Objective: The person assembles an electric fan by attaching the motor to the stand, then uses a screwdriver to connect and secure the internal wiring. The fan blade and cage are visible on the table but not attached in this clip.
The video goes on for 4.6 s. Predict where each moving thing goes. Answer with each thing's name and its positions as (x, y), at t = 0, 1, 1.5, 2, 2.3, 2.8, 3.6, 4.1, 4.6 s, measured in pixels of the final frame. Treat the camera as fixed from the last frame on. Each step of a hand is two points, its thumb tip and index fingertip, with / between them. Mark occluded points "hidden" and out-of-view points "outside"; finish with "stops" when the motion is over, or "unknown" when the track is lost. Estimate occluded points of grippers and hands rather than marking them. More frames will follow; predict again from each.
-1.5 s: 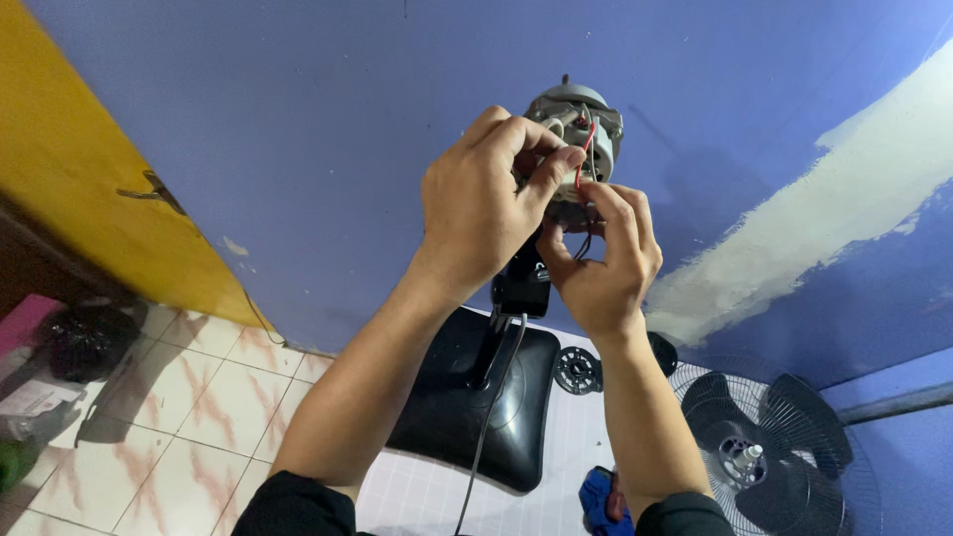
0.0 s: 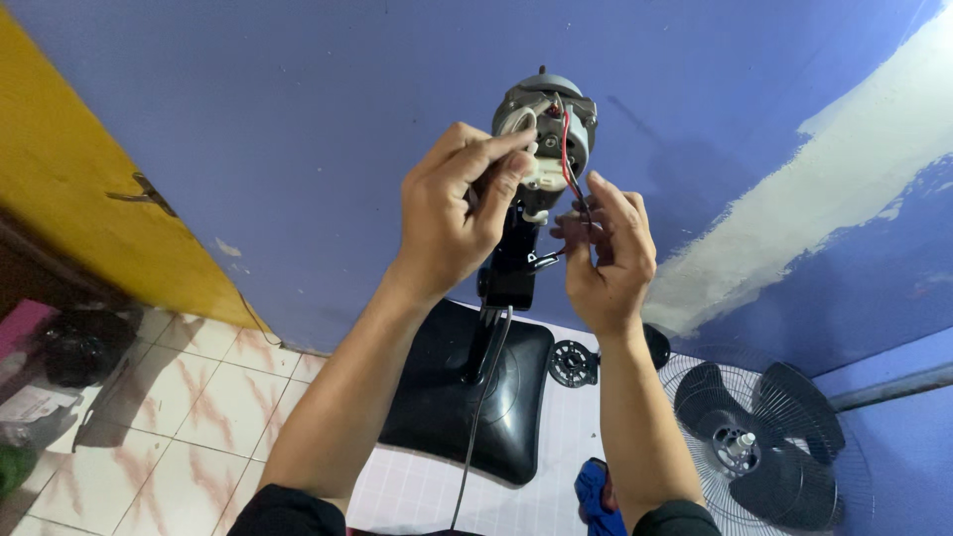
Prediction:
small black capacitor with red and black wires: (578, 228) (562, 240) (577, 266) (575, 243) (575, 243) (575, 243) (615, 280) (590, 297) (605, 288)
small metal screw: hidden hidden hidden (607, 410) hidden hidden (617, 314) (610, 300) hidden
left hand: (522, 158)/(527, 138) (555, 262)/(555, 242) (576, 294)/(563, 263) (613, 363)/(581, 309) (589, 412)/(584, 379) (577, 333)/(567, 307) (601, 282)/(605, 271) (578, 292)/(586, 279) (586, 292)/(573, 254)
right hand: (576, 220)/(590, 174) (577, 252)/(580, 229) (617, 300)/(619, 279) (627, 422)/(626, 422) (606, 416)/(603, 414) (588, 402)/(588, 398) (623, 328)/(630, 318) (616, 317)/(623, 306) (625, 291)/(620, 274)

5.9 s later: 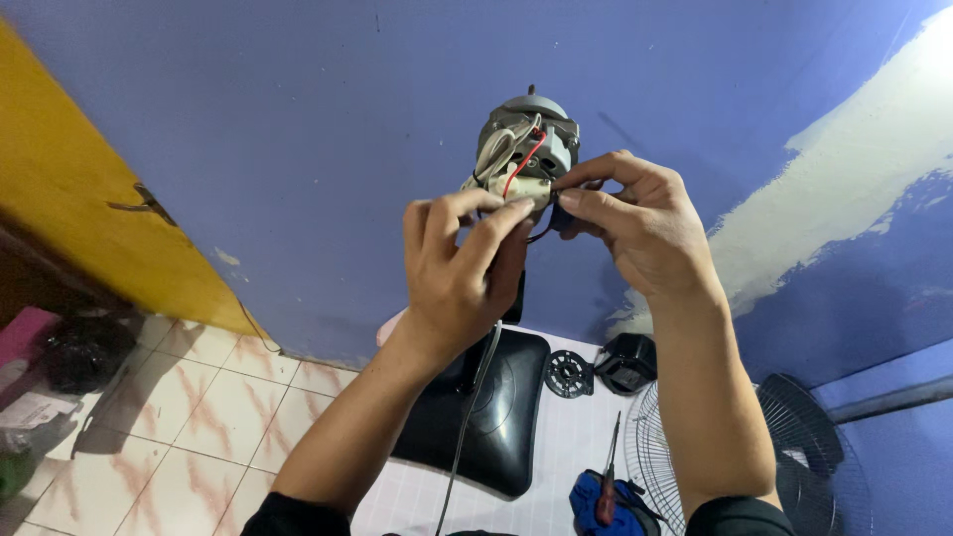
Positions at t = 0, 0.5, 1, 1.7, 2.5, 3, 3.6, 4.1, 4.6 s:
small black capacitor with red and black wires: (564, 217) (553, 215) (554, 207) (548, 209) (541, 190) (574, 200) stops
red-handled screwdriver: (608, 485) (608, 485) (608, 485) (608, 485) (608, 485) (608, 485) (619, 455) (635, 442) (740, 367)
small metal screw: (552, 194) (539, 187) (539, 181) hidden hidden (548, 166) stops
left hand: (518, 224)/(525, 204) (526, 210)/(524, 190) (524, 212)/(519, 199) (525, 211)/(529, 192) (545, 199)/(532, 174) (603, 284)/(582, 251) (605, 442)/(605, 427) (602, 424)/(605, 397) (595, 391)/(611, 380)
right hand: (571, 192)/(563, 178) (552, 187)/(545, 181) (549, 184)/(542, 176) (559, 195)/(538, 177) (622, 333)/(615, 322) (625, 419)/(622, 414) (593, 480)/(619, 479) (632, 469)/(641, 459) (719, 376)/(715, 344)

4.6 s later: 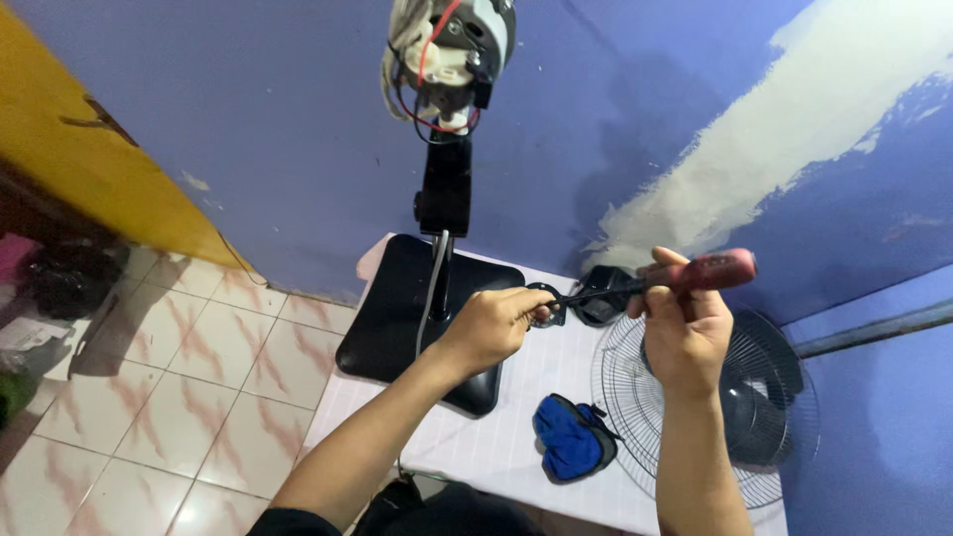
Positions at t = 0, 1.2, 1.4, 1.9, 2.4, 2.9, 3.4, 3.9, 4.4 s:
small black capacitor with red and black wires: (482, 89) (448, 116) (450, 117) (447, 115) (446, 116) (444, 112) (433, 120) (424, 124) (422, 120)
red-handled screwdriver: (670, 278) outside outside outside outside outside outside outside outside
left hand: (535, 311)/(551, 300) (427, 109)/(414, 80) (426, 111)/(413, 77) (423, 110)/(414, 78) (426, 109)/(414, 79) (425, 107)/(411, 81) (427, 96)/(404, 82) (419, 97)/(398, 93) (444, 62)/outside
right hand: (656, 293)/(656, 261) outside outside outside outside outside outside outside outside

